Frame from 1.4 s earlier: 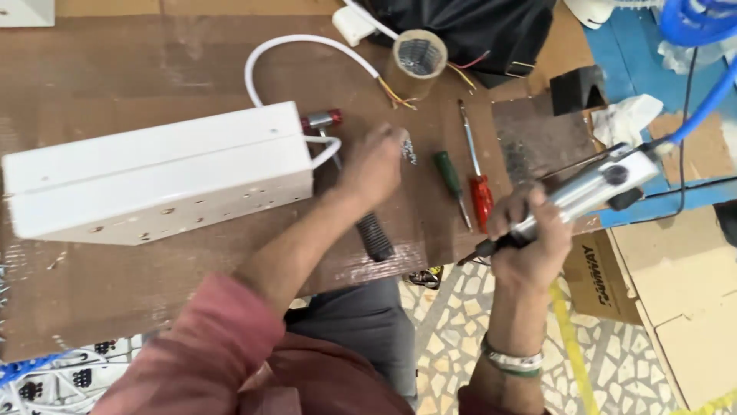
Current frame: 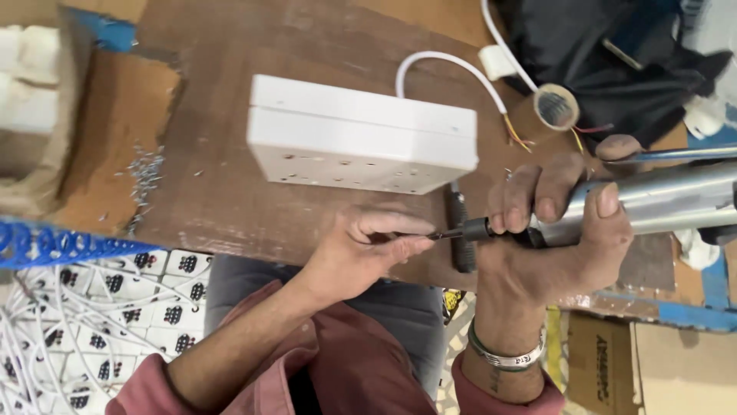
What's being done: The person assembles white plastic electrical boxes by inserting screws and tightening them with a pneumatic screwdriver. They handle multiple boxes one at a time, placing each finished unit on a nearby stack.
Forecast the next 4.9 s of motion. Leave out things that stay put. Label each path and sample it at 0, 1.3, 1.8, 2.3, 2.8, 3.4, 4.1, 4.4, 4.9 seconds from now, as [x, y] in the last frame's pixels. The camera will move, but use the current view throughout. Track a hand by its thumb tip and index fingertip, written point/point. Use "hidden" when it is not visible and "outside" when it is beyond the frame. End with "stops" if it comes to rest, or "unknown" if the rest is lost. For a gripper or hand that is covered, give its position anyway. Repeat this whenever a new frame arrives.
white plastic electrical box with cable: [363, 135] [363, 135] [363, 135] [352, 118] stops
silver pneumatic screwdriver: [628, 207] outside outside outside outside outside outside stops
small metal screw: [435, 236] [265, 96] [253, 75] [233, 62] [216, 52] [220, 57] hidden hidden hidden
left hand: [420, 250]/[431, 232] [263, 107]/[242, 35] [248, 83]/[228, 32] [317, 152]/[269, 62] [320, 148]/[275, 68] [319, 146]/[276, 73] [317, 145]/[272, 70] stops
right hand: [607, 197]/[619, 148] outside outside outside outside outside [228, 5]/outside [222, 9]/outside [226, 9]/outside

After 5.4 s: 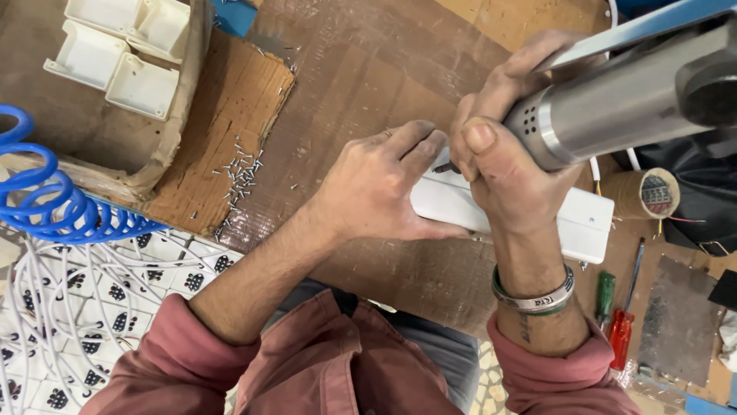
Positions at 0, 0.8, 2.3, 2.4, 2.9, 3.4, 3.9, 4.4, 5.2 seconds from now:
white plastic electrical box with cable: [504, 205] [505, 207] [506, 208] [505, 209] [505, 212] [512, 223] [474, 212] [482, 253] [448, 224]
silver pneumatic screwdriver: [610, 107] [599, 112] [595, 119] [594, 117] [596, 130] [566, 132] [695, 289] [661, 337] [677, 370]
left hand: [465, 229]/[437, 139] [465, 227]/[438, 141] [464, 228]/[439, 142] [464, 226]/[439, 143] [466, 229]/[442, 144] [457, 222]/[442, 156] [386, 175]/[375, 135] [375, 219]/[376, 173] [384, 252]/[367, 152]
right hand: [468, 127]/[522, 64] [459, 128]/[514, 59] [458, 144]/[507, 74] [457, 143]/[514, 88] [457, 145]/[508, 85] [439, 122]/[486, 56] [624, 277]/[676, 277] [646, 345]/[672, 348] [490, 279]/[536, 226]

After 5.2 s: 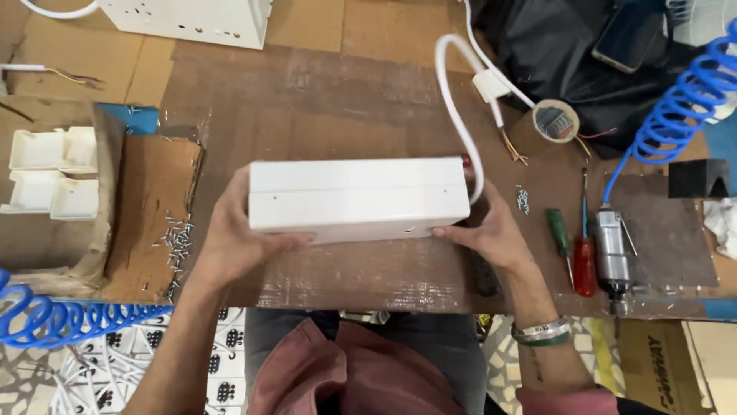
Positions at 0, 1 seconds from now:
left hand: [314, 243]/[273, 168] [265, 170]/[269, 153]
right hand: [433, 240]/[457, 180] [456, 189]/[457, 154]

